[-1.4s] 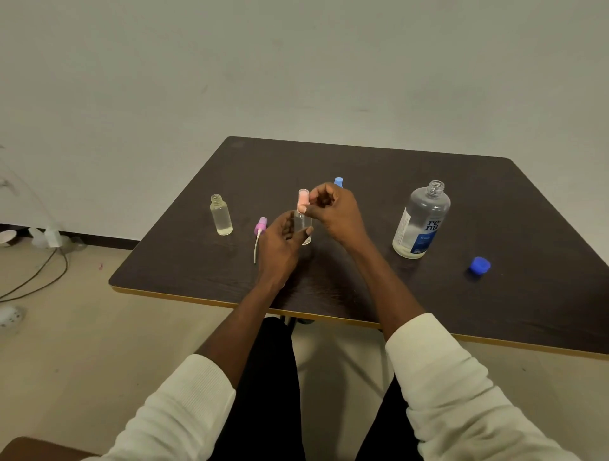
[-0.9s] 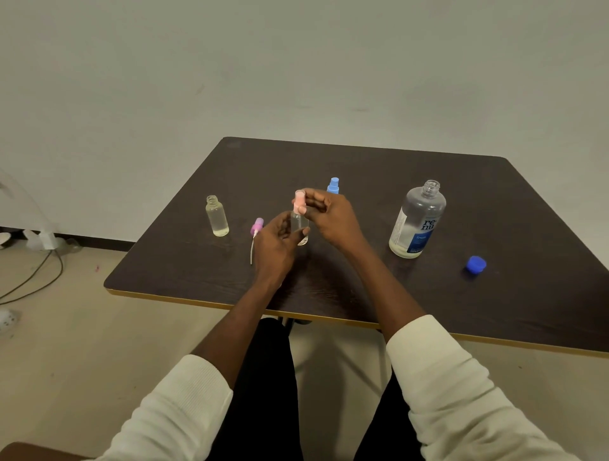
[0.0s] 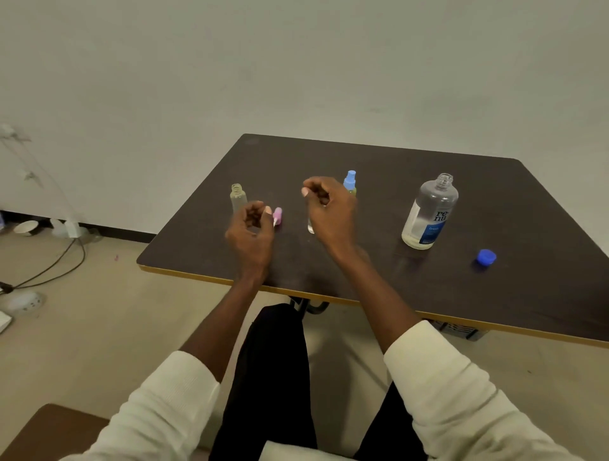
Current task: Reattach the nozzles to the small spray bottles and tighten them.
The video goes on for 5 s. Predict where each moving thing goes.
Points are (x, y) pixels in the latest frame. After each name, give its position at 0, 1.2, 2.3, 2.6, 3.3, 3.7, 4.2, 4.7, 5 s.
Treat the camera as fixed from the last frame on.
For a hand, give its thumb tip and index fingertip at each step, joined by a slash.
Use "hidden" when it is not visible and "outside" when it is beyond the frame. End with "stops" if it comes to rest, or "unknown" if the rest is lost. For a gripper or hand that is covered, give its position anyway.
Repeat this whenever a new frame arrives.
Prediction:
purple spray nozzle: (277, 217) (263, 157) (241, 175) (242, 173) (245, 182) stops
left hand: (266, 210)/(261, 206) (248, 206)/(236, 196) (252, 208)/(244, 200) (252, 207)/(244, 198) (253, 206)/(246, 199) stops
right hand: (309, 191)/(307, 187) (259, 162)/(262, 155) (242, 181)/(239, 170) (242, 177)/(239, 171) (245, 187)/(244, 191) (240, 190)/(245, 177) (240, 193)/(246, 179) (241, 191)/(246, 180) (244, 191)/(246, 183)

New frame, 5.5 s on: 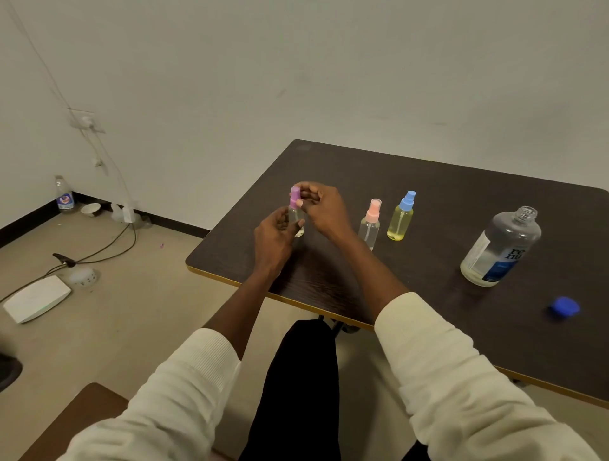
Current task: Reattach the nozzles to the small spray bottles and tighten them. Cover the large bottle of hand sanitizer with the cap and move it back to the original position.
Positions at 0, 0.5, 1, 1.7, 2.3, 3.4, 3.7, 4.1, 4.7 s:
blue bottle cap: (565, 306) (565, 306) (565, 306) (565, 306) (565, 306) (549, 282) (564, 225) (536, 203) (522, 205)
left hand: (302, 219)/(298, 212) (302, 219)/(300, 216) (301, 220)/(300, 219) (305, 220)/(302, 213) (370, 240)/(360, 239) (519, 273)/(493, 236) (515, 272)/(488, 237) stops
right hand: (298, 201)/(295, 190) (298, 204)/(293, 191) (297, 204)/(292, 195) (303, 202)/(310, 185) (404, 239)/(397, 232) (539, 281)/(560, 273) (557, 229)/(575, 219) (537, 212)/(529, 190) (527, 213)/(519, 196)

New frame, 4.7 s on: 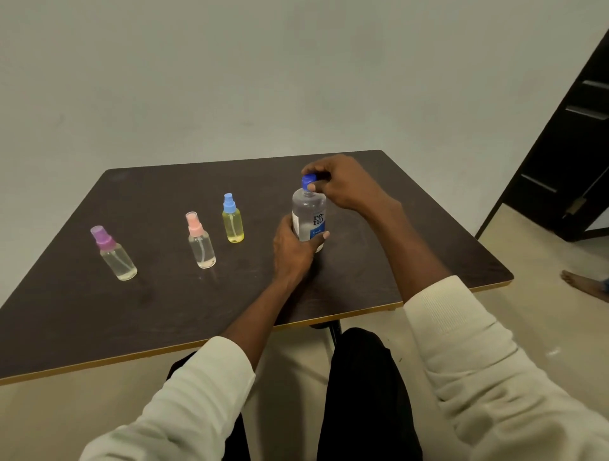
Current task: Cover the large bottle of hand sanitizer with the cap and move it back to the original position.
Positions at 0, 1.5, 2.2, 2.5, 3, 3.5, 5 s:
large clear hand sanitizer bottle: (309, 217) (292, 216) stops
blue bottle cap: (308, 181) (290, 176) (289, 176) (288, 182) stops
left hand: (327, 232)/(302, 216) (310, 232)/(283, 215) (310, 232)/(283, 214) (311, 230)/(283, 213) (310, 232)/(282, 213) (310, 233)/(283, 214) (272, 241)/(271, 228)
right hand: (312, 186)/(304, 174) (280, 185)/(287, 181) (274, 186)/(293, 177) (294, 182)/(281, 175) (294, 181)/(280, 170) (275, 188)/(289, 173) (282, 240)/(297, 218)

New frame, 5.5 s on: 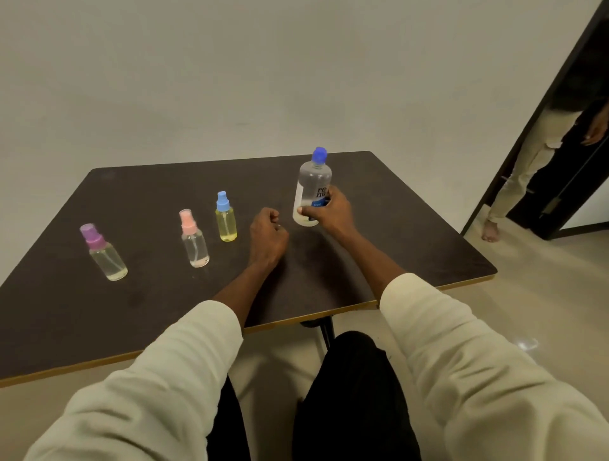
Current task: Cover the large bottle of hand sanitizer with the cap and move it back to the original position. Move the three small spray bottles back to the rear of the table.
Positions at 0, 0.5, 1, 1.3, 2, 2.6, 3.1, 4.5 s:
small clear spray bottle with peach-pink nozzle: (194, 240) (194, 240) (194, 240) (194, 240) (194, 240) (194, 240) (194, 235) (183, 150)
small yellow spray bottle with blue nozzle: (226, 218) (226, 218) (226, 218) (226, 218) (226, 218) (226, 218) (227, 216) (202, 149)
large clear hand sanitizer bottle: (312, 192) (352, 155) (355, 140) stops
blue bottle cap: (320, 155) (356, 125) (359, 113) stops
left hand: (276, 230)/(279, 218) (314, 187)/(313, 188) (326, 177)/(320, 181) (326, 177)/(320, 181) (324, 171)/(325, 175) (245, 238)/(232, 235) (211, 243)/(193, 235) (190, 158)/(184, 153)
right hand: (300, 210)/(316, 193) (343, 164)/(355, 154) (348, 153)/(358, 143) (350, 153)/(357, 147) (343, 174)/(359, 164) (253, 231)/(261, 213) (220, 236)/(232, 222) (204, 160)/(202, 158)

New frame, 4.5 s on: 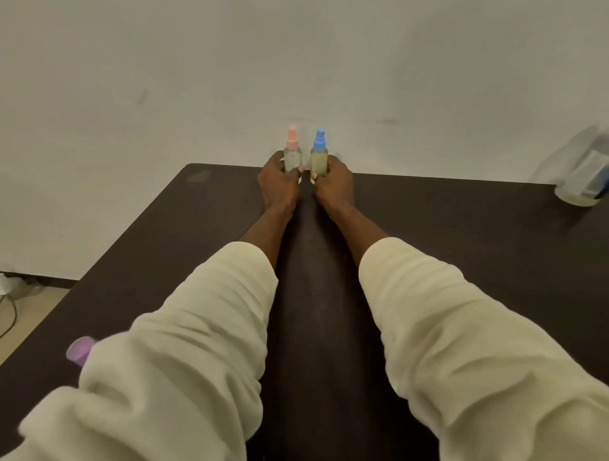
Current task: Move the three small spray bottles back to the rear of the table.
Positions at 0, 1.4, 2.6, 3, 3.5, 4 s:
purple spray nozzle: (82, 351) (82, 351) (197, 238) (266, 160) (277, 134) (277, 132)
small clear bottle of pale liquid: (128, 390) (128, 390) (205, 277) (268, 187) (279, 160) (279, 157)
left hand: (300, 168)/(293, 160) (282, 330)/(283, 351) (220, 278)/(193, 267) (276, 189)/(261, 177) (283, 165)/(274, 155) (277, 170)/(261, 157)
right hand: (319, 174)/(317, 169) (319, 308)/(321, 305) (294, 305)/(317, 253) (294, 252)/(318, 235) (298, 242)/(318, 217) (295, 243)/(315, 220)

